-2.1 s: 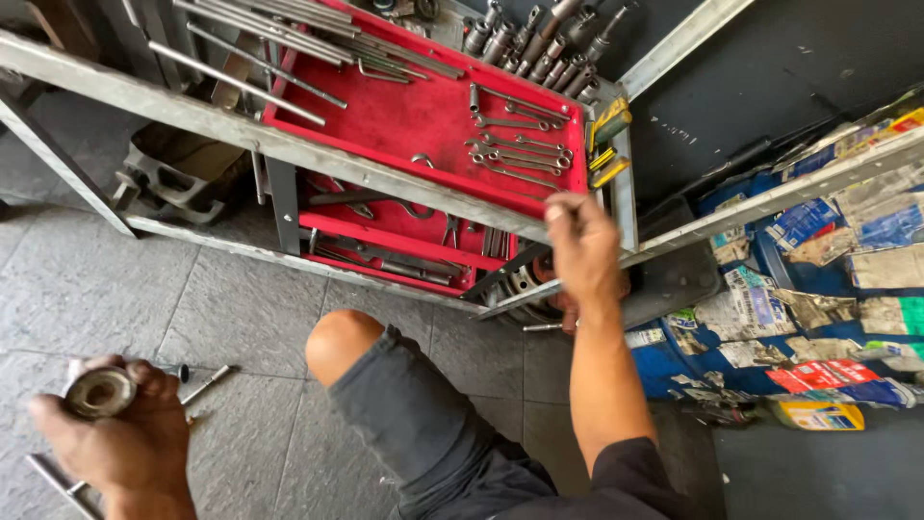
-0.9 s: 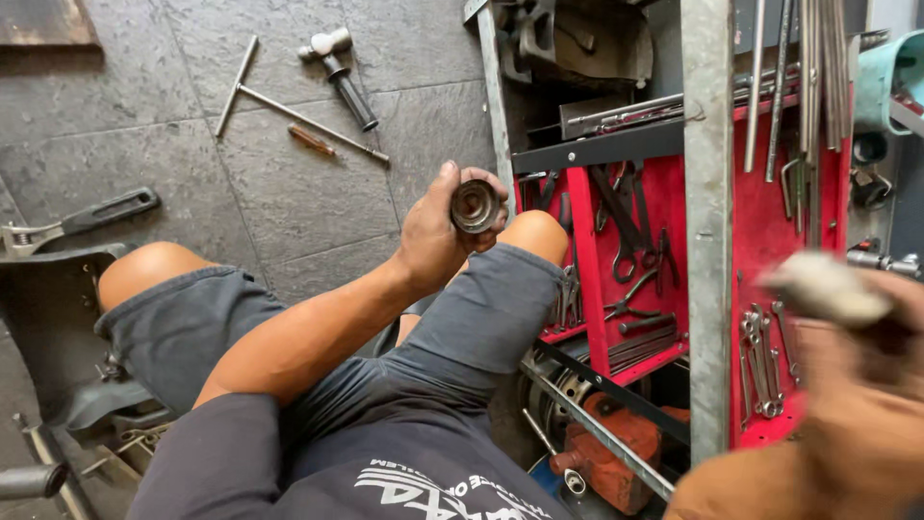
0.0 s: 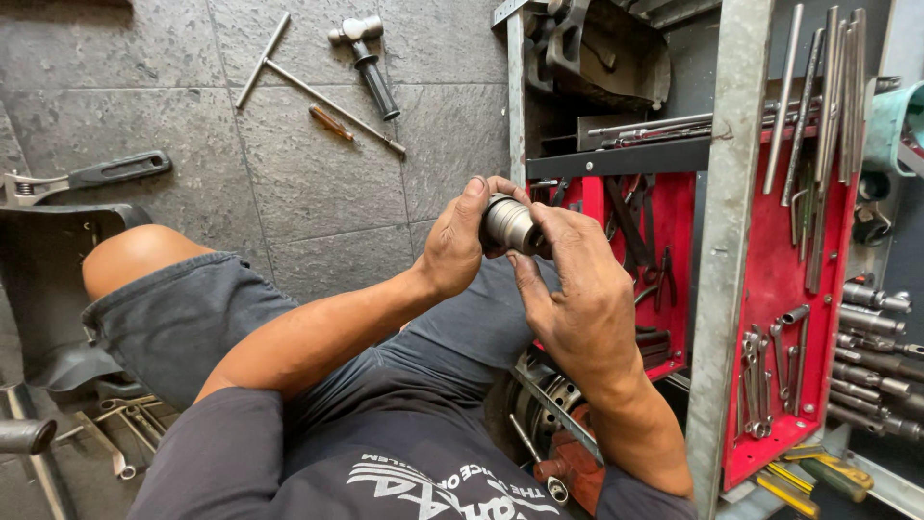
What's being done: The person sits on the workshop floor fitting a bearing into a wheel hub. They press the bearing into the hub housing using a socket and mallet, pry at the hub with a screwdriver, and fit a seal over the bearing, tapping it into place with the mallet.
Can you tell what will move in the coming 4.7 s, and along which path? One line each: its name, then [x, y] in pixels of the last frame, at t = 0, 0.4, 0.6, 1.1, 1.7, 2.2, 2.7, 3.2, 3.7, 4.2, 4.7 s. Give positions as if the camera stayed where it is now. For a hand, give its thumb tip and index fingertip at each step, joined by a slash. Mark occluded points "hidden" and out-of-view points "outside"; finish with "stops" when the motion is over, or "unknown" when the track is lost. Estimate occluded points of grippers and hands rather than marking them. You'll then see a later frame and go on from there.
round metal bearing hub: [492, 224] [492, 221] [495, 223] [520, 212] [407, 161] [277, 173] [292, 200] [282, 185] [249, 157] [208, 202] [251, 201]
large silver socket: [515, 227] [508, 223] [506, 231] [525, 220] [417, 159] [278, 180] [293, 207] [283, 193] [251, 168] [215, 204] [256, 199]
steel I-beam block: [612, 130] [612, 130] [612, 130] [612, 130] [612, 130] [599, 138] [591, 150] [617, 120] [586, 105] [268, 162] [187, 174]
left hand: [475, 178]/[521, 205] [469, 181]/[518, 207] [472, 183]/[520, 210] [505, 187]/[533, 195] [394, 133]/[428, 157] [248, 154]/[296, 168] [268, 187]/[309, 199] [255, 166]/[301, 176] [210, 142]/[269, 148] [166, 194]/[225, 186] [209, 188]/[263, 183]
right hand: [519, 258]/[540, 205] [499, 250]/[525, 200] [496, 252]/[519, 202] [509, 236]/[530, 184] [403, 180]/[411, 120] [583, 112]/[575, 137] [598, 135]/[589, 159] [607, 98]/[605, 120] [602, 82]/[607, 90] [309, 203]/[327, 137] [282, 203]/[248, 144]

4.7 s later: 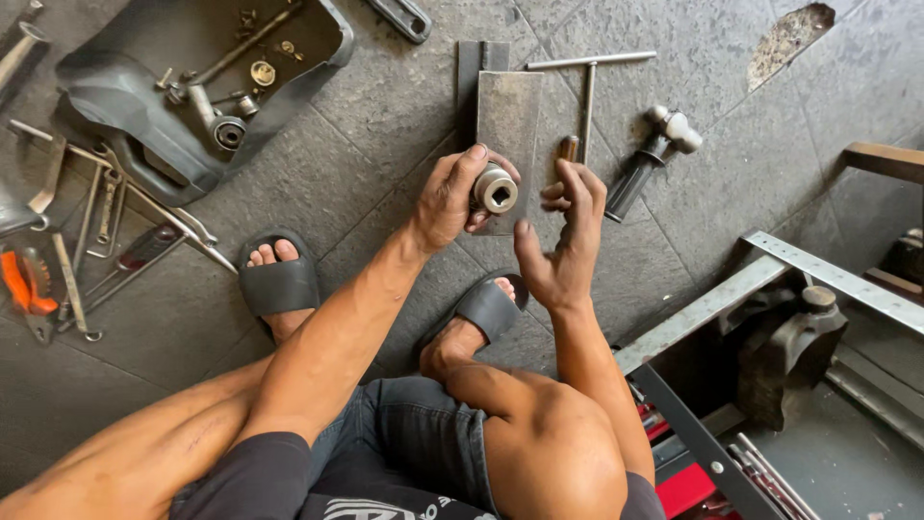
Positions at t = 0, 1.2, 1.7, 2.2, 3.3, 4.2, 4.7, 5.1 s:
round metal bearing hub: [487, 182] [496, 194] [489, 188] [497, 191] [509, 201] hidden hidden hidden
large silver socket: [497, 191] [526, 221] [516, 211] [543, 209] [511, 204] [512, 195] [510, 189] [496, 178]
ball-peen hammer with black grip: [651, 156] [651, 156] [651, 156] [651, 156] [651, 156] [597, 264] [565, 210] [645, 204]
left hand: [480, 141]/[515, 182] [490, 186]/[500, 172] [478, 180]/[475, 156] [509, 213]/[491, 161] [521, 185]/[514, 161] [550, 194]/[518, 158] [555, 188]/[521, 152] [542, 190]/[535, 147]
right hand: [509, 215]/[555, 150] [486, 223]/[512, 175] [483, 217]/[507, 166] [528, 228]/[561, 191] [498, 220]/[514, 180] [573, 289]/[581, 270] [556, 252]/[572, 246] [623, 203]/[650, 207]

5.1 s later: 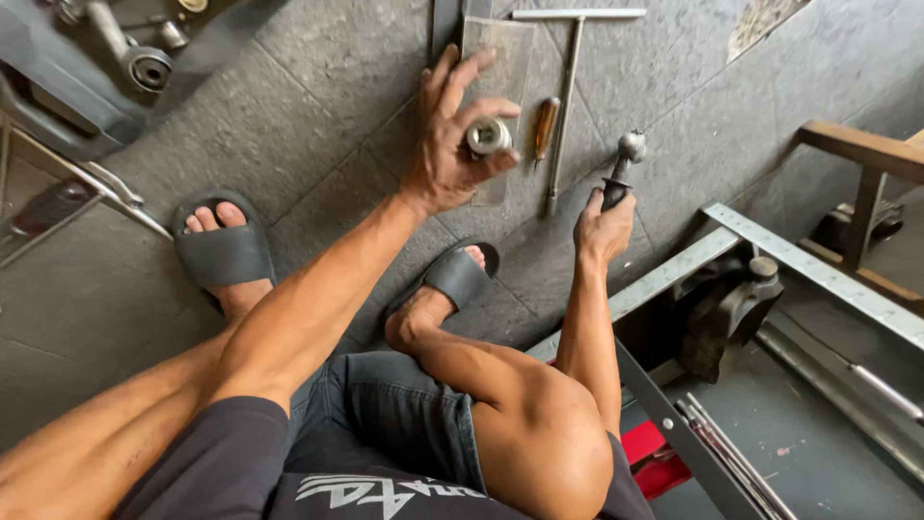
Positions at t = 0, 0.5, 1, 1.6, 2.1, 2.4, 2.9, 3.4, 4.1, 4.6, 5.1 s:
round metal bearing hub: hidden [486, 153] [487, 160] [480, 227] [475, 177] [476, 155] [476, 155] [482, 157] [479, 160] hidden hidden
large silver socket: [487, 137] [356, 134] [356, 142] [356, 142] [356, 142] [356, 142] [364, 133] [478, 166] [474, 167] [474, 165] [494, 152]
ball-peen hammer with black grip: [622, 170] [609, 195] [609, 195] [609, 195] [609, 195] [609, 195] [609, 195] [609, 195] [609, 195] [609, 195] [625, 196]
left hand: [537, 154]/[527, 105] [389, 120]/[352, 87] [424, 145]/[419, 129] [462, 180]/[504, 214] [447, 149]/[445, 170] [372, 142]/[328, 97] [391, 139]/[356, 107] [486, 182]/[478, 134] [486, 180]/[481, 132] [509, 169]/[483, 126] [532, 151]/[504, 112]
right hand: [602, 168]/[628, 174] [464, 191]/[523, 130] [466, 181]/[510, 136] [459, 263]/[499, 194] [452, 203]/[499, 150] [457, 194]/[513, 132] [461, 188]/[509, 137] [467, 179]/[500, 144] [465, 181]/[494, 148] [488, 193]/[515, 147] [592, 192]/[592, 204]

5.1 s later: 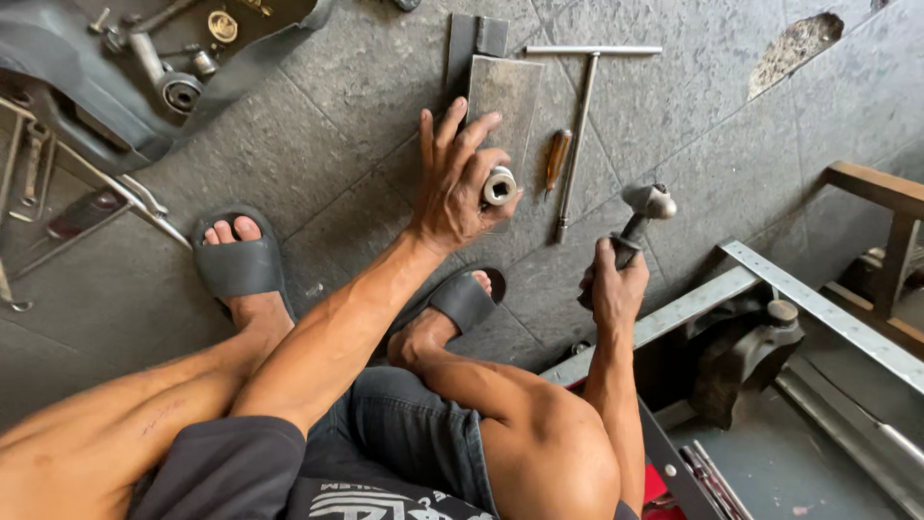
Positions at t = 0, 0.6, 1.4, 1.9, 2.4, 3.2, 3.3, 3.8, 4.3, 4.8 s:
large silver socket: [498, 186] [503, 176] [376, 130] [364, 120] hidden hidden hidden hidden hidden hidden
ball-peen hammer with black grip: [632, 234] [611, 204] [625, 239] stops
left hand: [536, 187]/[510, 149] [544, 172]/[511, 129] [416, 124]/[380, 102] [382, 129]/[344, 92] [458, 192]/[468, 167] [452, 197]/[463, 170] [452, 197]/[463, 170] [451, 190]/[460, 167] [472, 224]/[468, 156] [479, 217]/[475, 159]
right hand: [599, 227]/[600, 239] [583, 239]/[599, 222] [504, 223]/[549, 176] [466, 217]/[508, 157] [460, 215]/[506, 161] [455, 221]/[489, 168] [458, 221]/[490, 168] [458, 216]/[489, 162] [482, 221]/[508, 158] [499, 194]/[500, 180]

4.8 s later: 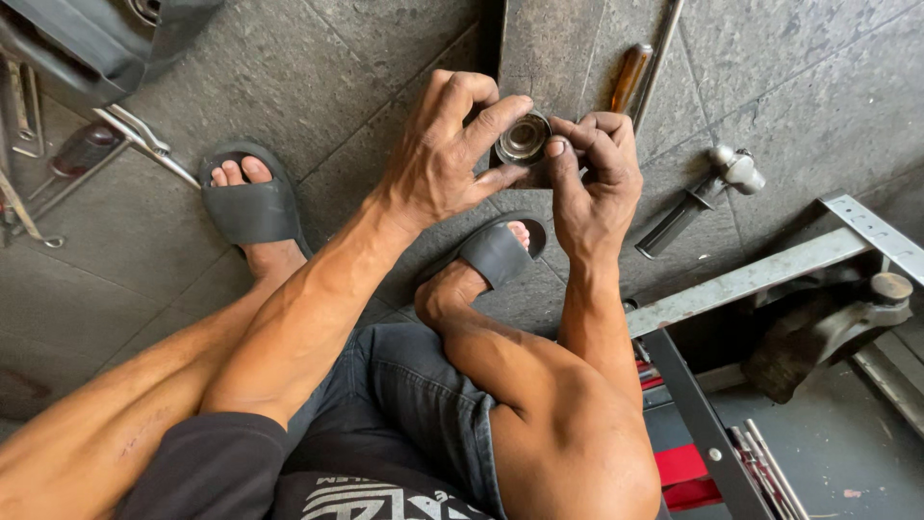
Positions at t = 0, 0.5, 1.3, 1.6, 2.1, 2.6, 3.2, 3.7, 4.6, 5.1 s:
round metal bearing hub: [523, 137] [536, 132] [536, 132] [541, 128] [560, 141] [538, 125] [535, 120] [534, 119] [541, 120] [542, 118]
ball-peen hammer with black grip: [705, 195] [705, 195] [705, 195] [705, 195] [705, 195] [705, 195] [708, 194] [617, 187] [640, 183] [632, 170]
left hand: [524, 171]/[525, 100] [526, 175]/[547, 73] [545, 171]/[550, 83] [541, 160]/[543, 81] [538, 139]/[560, 116] [493, 149]/[501, 95] [536, 152]/[547, 73] [548, 149]/[529, 80] [552, 151]/[538, 83] [550, 148]/[538, 82]
right hand: [552, 142]/[555, 125] [663, 90]/[696, 71] [572, 172]/[631, 134] [535, 149]/[570, 100] [538, 165]/[592, 118] [510, 155]/[577, 99] [697, 167]/[755, 161] [579, 225]/[626, 179] [584, 202]/[635, 165] [578, 192]/[636, 150]

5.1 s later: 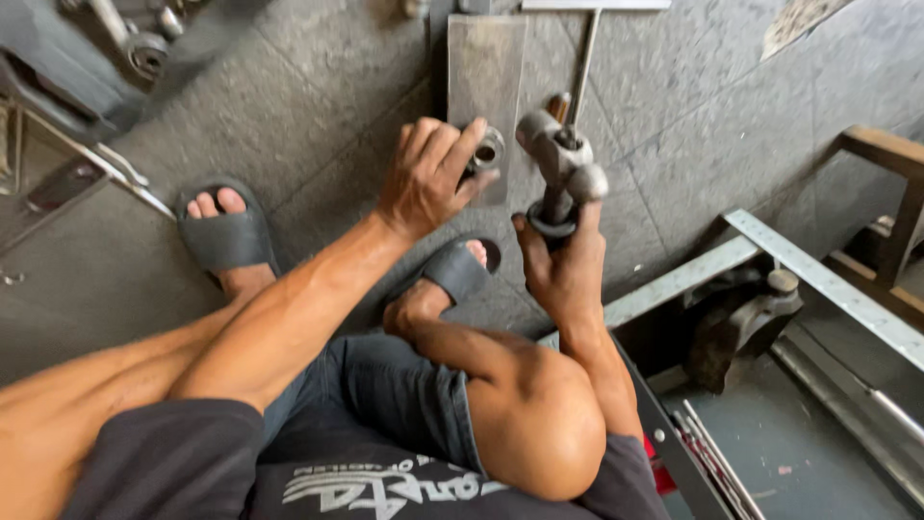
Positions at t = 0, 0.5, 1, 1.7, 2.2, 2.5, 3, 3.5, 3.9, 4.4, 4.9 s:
round metal bearing hub: [485, 150] [483, 146] [528, 203] [525, 249] [515, 256] [512, 258] [502, 253] [496, 250] [500, 252] [506, 240] [507, 237]
ball-peen hammer with black grip: [557, 188] [573, 178] [634, 201] stops
left hand: [494, 175]/[480, 122] [493, 175]/[481, 112] [527, 225]/[537, 181] [496, 211]/[537, 231] [496, 208]/[537, 242] [493, 210]/[530, 239] [489, 202]/[532, 236] [476, 197]/[527, 233] [473, 199]/[528, 231] [486, 198]/[524, 232] [489, 201]/[529, 223]
right hand: [519, 209]/[561, 174] [538, 195]/[583, 176] [566, 210]/[625, 174] [488, 279]/[556, 219] [488, 292]/[535, 225] [492, 295]/[532, 225] [478, 284]/[527, 223] [468, 281]/[524, 221] [478, 282]/[526, 222] [475, 266]/[533, 217] [475, 262]/[538, 214]

